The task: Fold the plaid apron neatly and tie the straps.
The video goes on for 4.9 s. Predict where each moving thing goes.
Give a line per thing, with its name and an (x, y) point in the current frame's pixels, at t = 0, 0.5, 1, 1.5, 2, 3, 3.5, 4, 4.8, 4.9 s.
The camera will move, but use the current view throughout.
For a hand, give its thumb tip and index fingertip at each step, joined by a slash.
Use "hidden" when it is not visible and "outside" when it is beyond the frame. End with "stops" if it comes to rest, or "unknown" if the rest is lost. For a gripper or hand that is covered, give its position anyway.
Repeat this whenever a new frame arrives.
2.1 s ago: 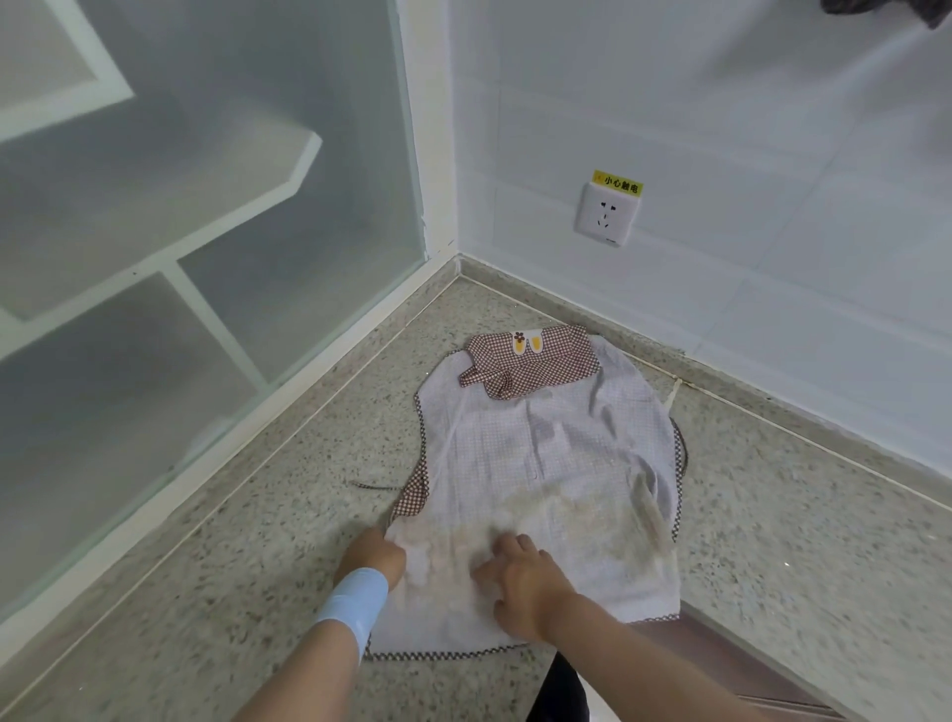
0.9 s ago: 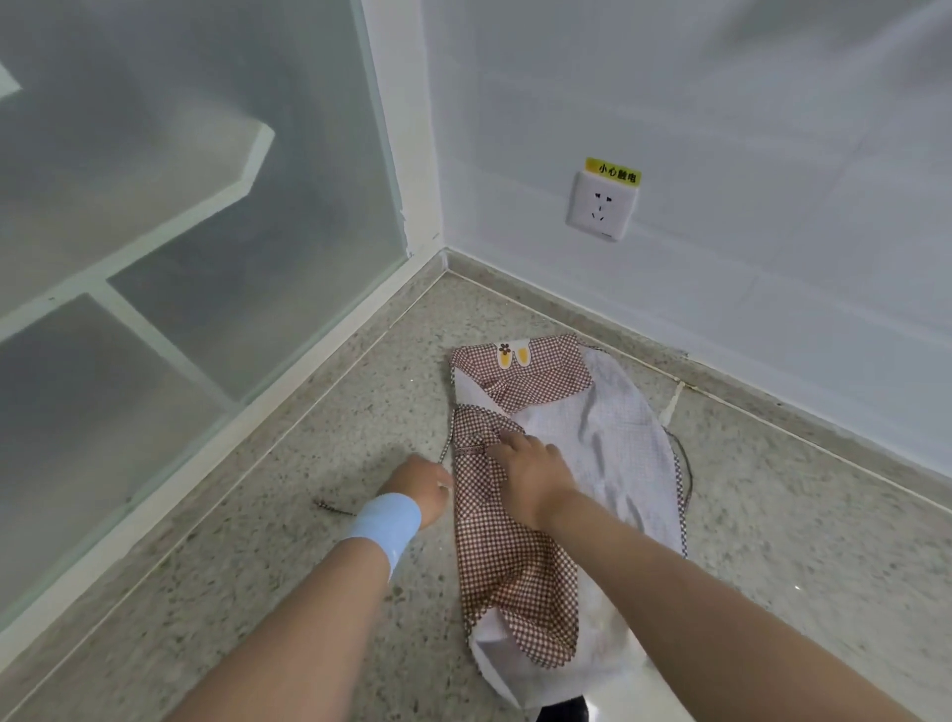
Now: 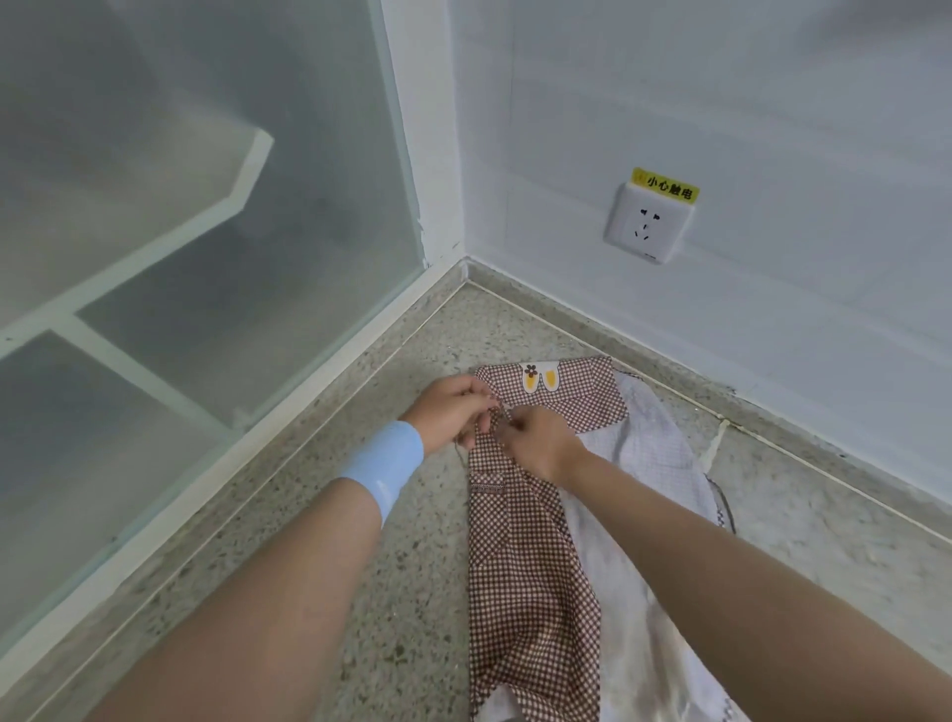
brown plaid apron: (583, 543) (589, 522) (577, 496) (566, 487) (564, 490) (540, 546) (543, 571) (545, 600) (542, 602) (543, 613)
left hand: (488, 402)/(492, 408) (518, 448)/(520, 414) (500, 381)/(516, 361) (452, 386)/(458, 353) (464, 410)/(430, 375) (456, 546)/(450, 494) outside outside outside outside
right hand: (501, 427)/(508, 448) (626, 385)/(620, 394) (570, 343)/(567, 353) (549, 324)/(551, 307) (550, 337)/(531, 312) (544, 599)/(538, 545) (505, 665)/(497, 611) (561, 696)/(525, 678) outside/(507, 703) outside/(508, 693)

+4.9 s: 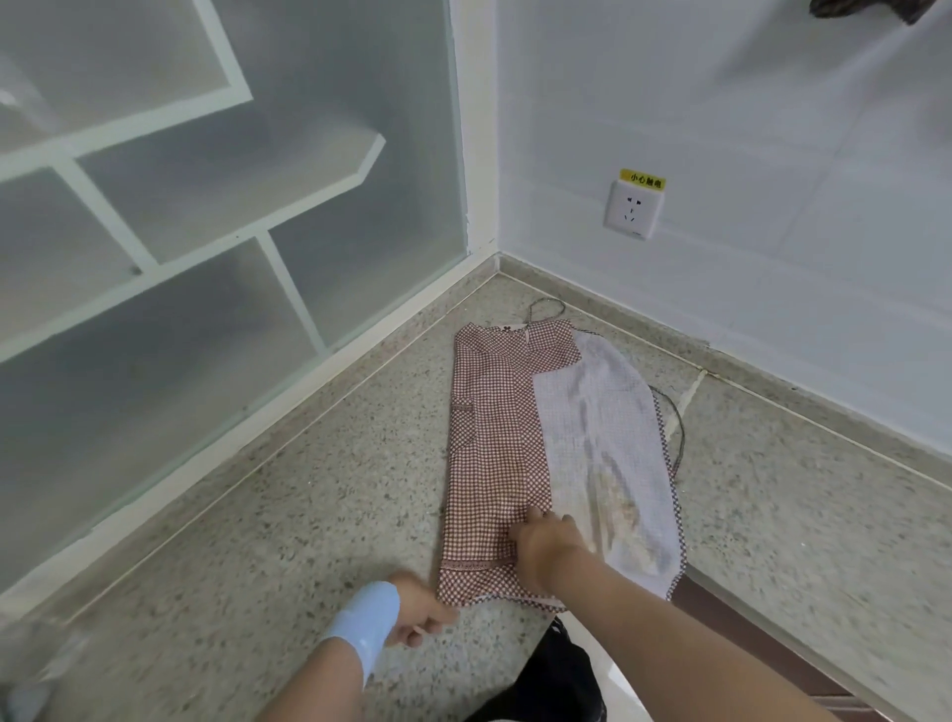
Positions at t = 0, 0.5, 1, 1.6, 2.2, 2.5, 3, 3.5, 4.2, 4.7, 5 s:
brown plaid apron: (550, 464) (546, 463) (553, 459) (510, 461) (504, 469) (544, 489) (555, 470) (559, 454) (551, 431) (542, 444) (546, 441)
left hand: (459, 619)/(439, 623) (509, 534)/(522, 525) (564, 542)/(576, 513) (488, 471)/(483, 471) (487, 466)/(479, 455) (534, 491)/(535, 478) (562, 405)/(572, 391) (582, 412)/(585, 388) (571, 340)/(586, 375) (451, 374)/(444, 372) (532, 375)/(540, 357)
right hand: (526, 560)/(522, 537) (585, 528)/(583, 529) (639, 548)/(645, 560) (513, 493)/(510, 505) (538, 520)/(517, 483) (570, 504)/(561, 495) (624, 410)/(616, 382) (612, 392)/(622, 401) (571, 366)/(562, 374) (570, 374)/(549, 367) (575, 381)/(568, 351)

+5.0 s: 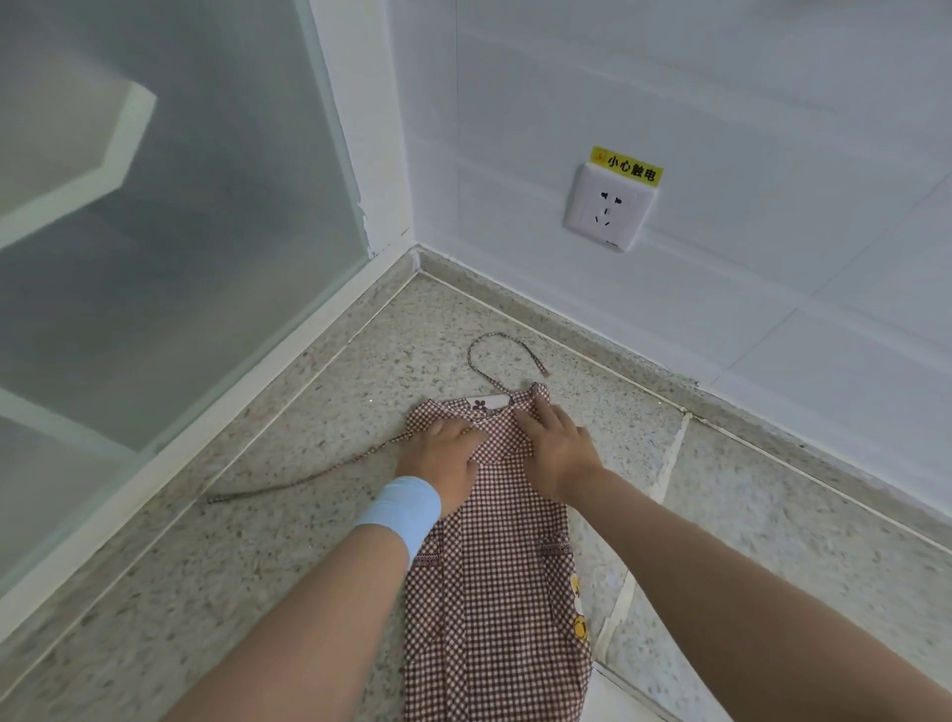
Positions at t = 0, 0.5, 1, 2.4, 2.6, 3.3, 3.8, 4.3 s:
brown plaid apron: (495, 554) (486, 507) (497, 527) (479, 561) (482, 575) (517, 716) (539, 583) (525, 559)
left hand: (472, 457)/(482, 423) (447, 432)/(453, 407) (491, 514)/(491, 472) outside/(500, 672) outside/(521, 685) (493, 638)/(473, 593) (514, 575)/(517, 551) (484, 595)/(502, 546)
right hand: (531, 456)/(519, 405) (516, 442)/(515, 406) (553, 528)/(549, 507) outside/(551, 707) (552, 712)/(557, 704) (579, 592)/(587, 633) (591, 504)/(589, 489) (578, 680)/(562, 592)

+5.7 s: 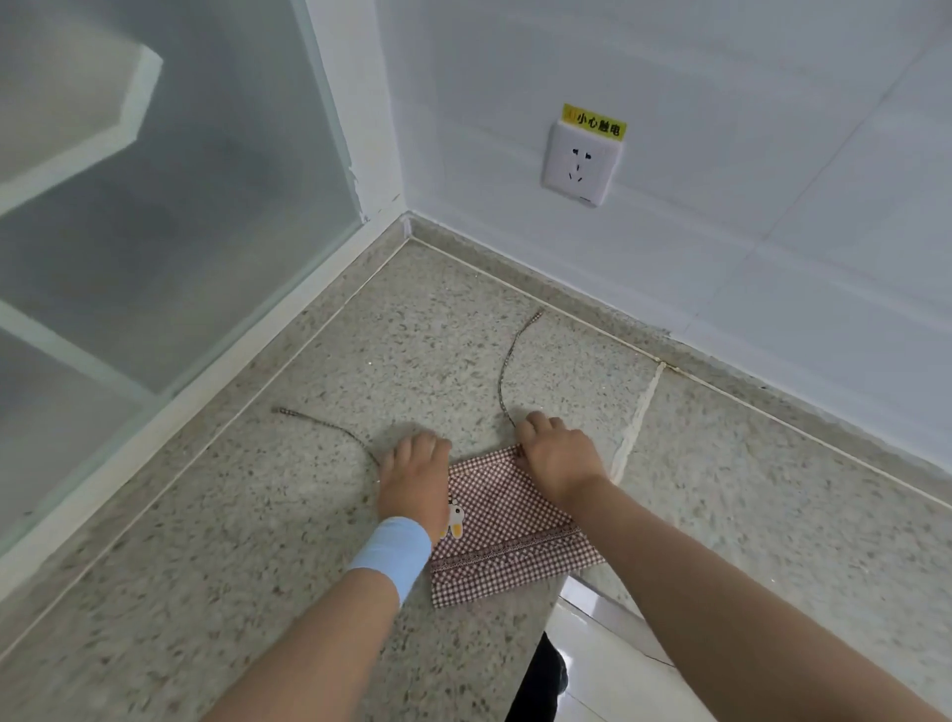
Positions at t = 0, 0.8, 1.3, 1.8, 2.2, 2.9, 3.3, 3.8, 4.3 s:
brown plaid apron: (503, 521) (489, 526) (491, 515) (487, 504) (499, 498) (499, 486) (499, 488) (507, 487) (507, 481)
left hand: (439, 483)/(448, 444) (451, 575)/(466, 546) (456, 563)/(454, 535) (441, 495)/(421, 486) (486, 536)/(493, 504) (471, 513)/(458, 510) (468, 495)/(456, 507) (466, 511)/(481, 501) (463, 478)/(466, 471)
right hand: (526, 455)/(526, 426) (515, 574)/(518, 542) (546, 525)/(541, 525) (543, 469)/(549, 473) (524, 499)/(513, 485) (533, 491)/(539, 494) (534, 492)/(552, 502) (538, 504)/(532, 493) (565, 492)/(555, 469)

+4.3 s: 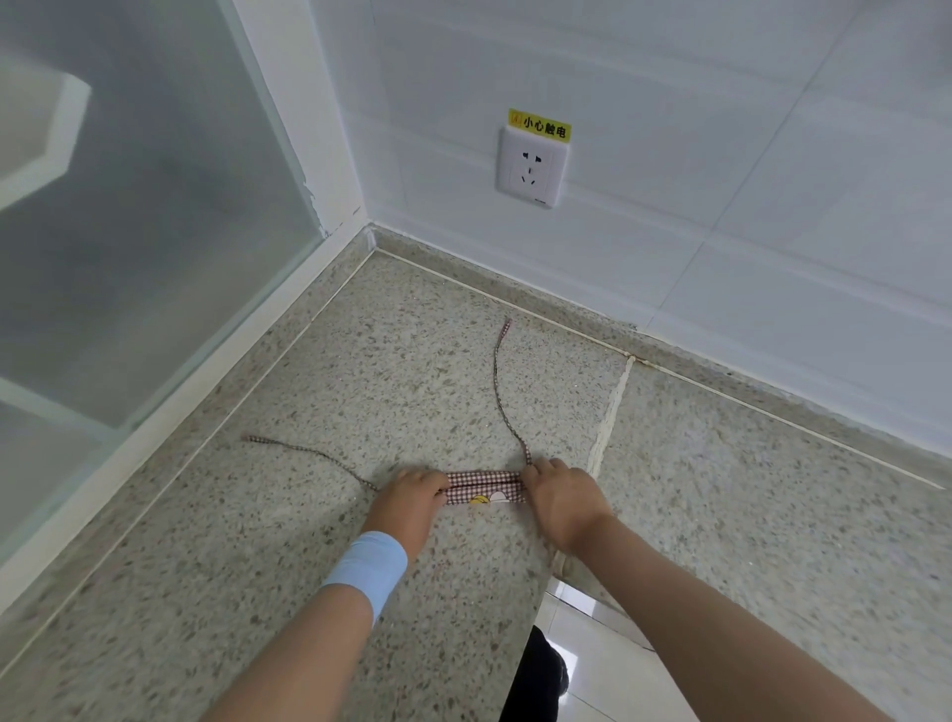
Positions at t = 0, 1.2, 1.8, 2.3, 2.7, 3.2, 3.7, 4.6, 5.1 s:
brown plaid apron: (483, 487) (610, 453) hidden hidden hidden hidden hidden hidden outside
left hand: (439, 488)/(442, 480) (625, 444)/(612, 450) unknown
right hand: (541, 494)/(531, 471) (675, 425)/(670, 427) unknown

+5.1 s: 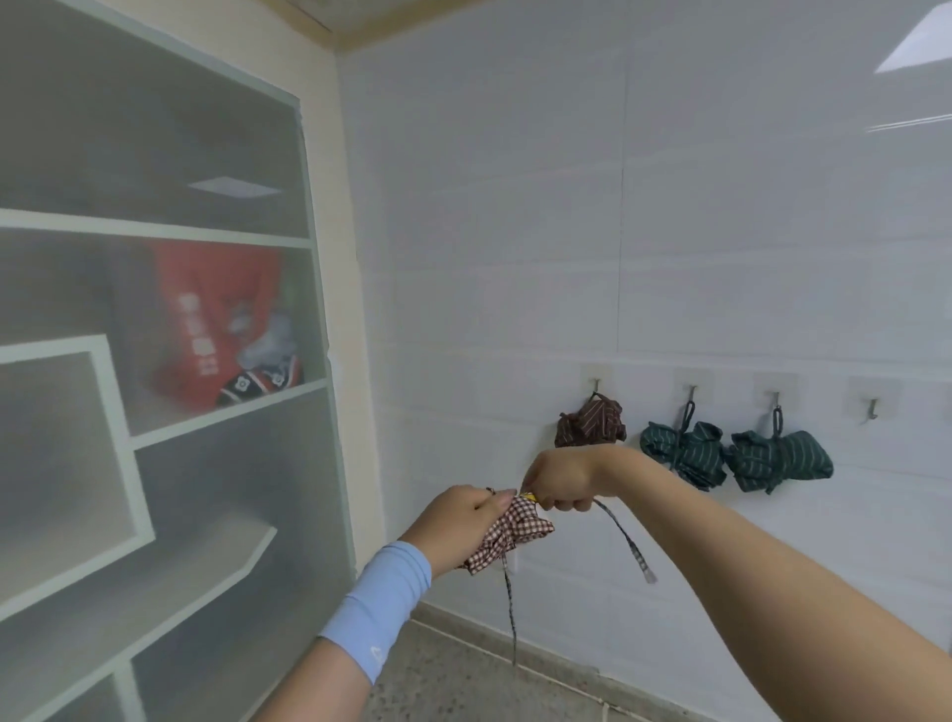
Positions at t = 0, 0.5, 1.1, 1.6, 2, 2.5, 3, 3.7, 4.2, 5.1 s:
brown plaid apron: (509, 530) (458, 570) (477, 601) outside outside outside outside outside outside outside
left hand: (507, 488)/(494, 535) (446, 537)/(457, 560) (460, 578)/(477, 566) outside outside outside outside outside outside outside
right hand: (546, 499)/(543, 506) (463, 521)/(470, 525) (496, 612)/(483, 622) outside outside outside outside outside outside outside

